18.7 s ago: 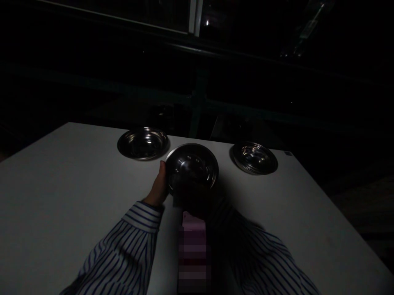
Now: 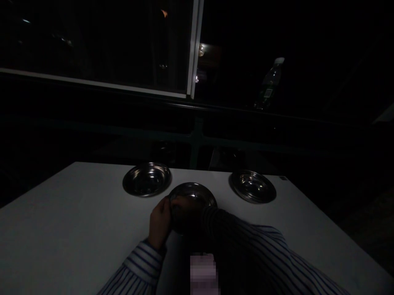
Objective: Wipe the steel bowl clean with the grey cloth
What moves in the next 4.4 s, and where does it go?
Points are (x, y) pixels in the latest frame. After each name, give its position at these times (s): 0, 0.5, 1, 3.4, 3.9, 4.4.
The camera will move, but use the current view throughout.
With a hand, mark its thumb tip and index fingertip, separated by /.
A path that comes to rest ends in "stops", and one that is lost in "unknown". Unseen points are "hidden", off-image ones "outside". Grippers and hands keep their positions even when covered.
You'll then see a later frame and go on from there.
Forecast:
grey cloth: (179, 210) (179, 203) (183, 199) hidden (198, 192) (196, 186)
left hand: (168, 199)/(173, 199) (170, 199)/(173, 193) (171, 198)/(173, 193) (172, 197)/(171, 196) (196, 185)/(188, 178) (194, 182)/(187, 179)
right hand: (167, 213)/(167, 209) (178, 198)/(175, 196) (183, 195)/(182, 193) unknown

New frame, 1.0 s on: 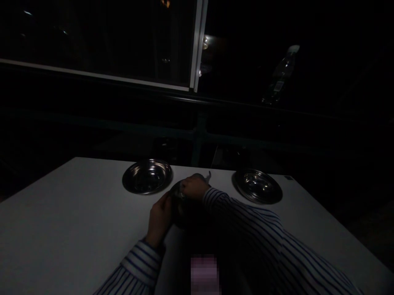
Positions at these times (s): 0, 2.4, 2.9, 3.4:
round steel bowl: (191, 205) (195, 206) (198, 213) (198, 213)
grey cloth: (185, 197) hidden (201, 191) (199, 184)
left hand: (173, 196)/(175, 191) (174, 195)/(172, 193) (199, 184)/(190, 176) (197, 180)/(189, 177)

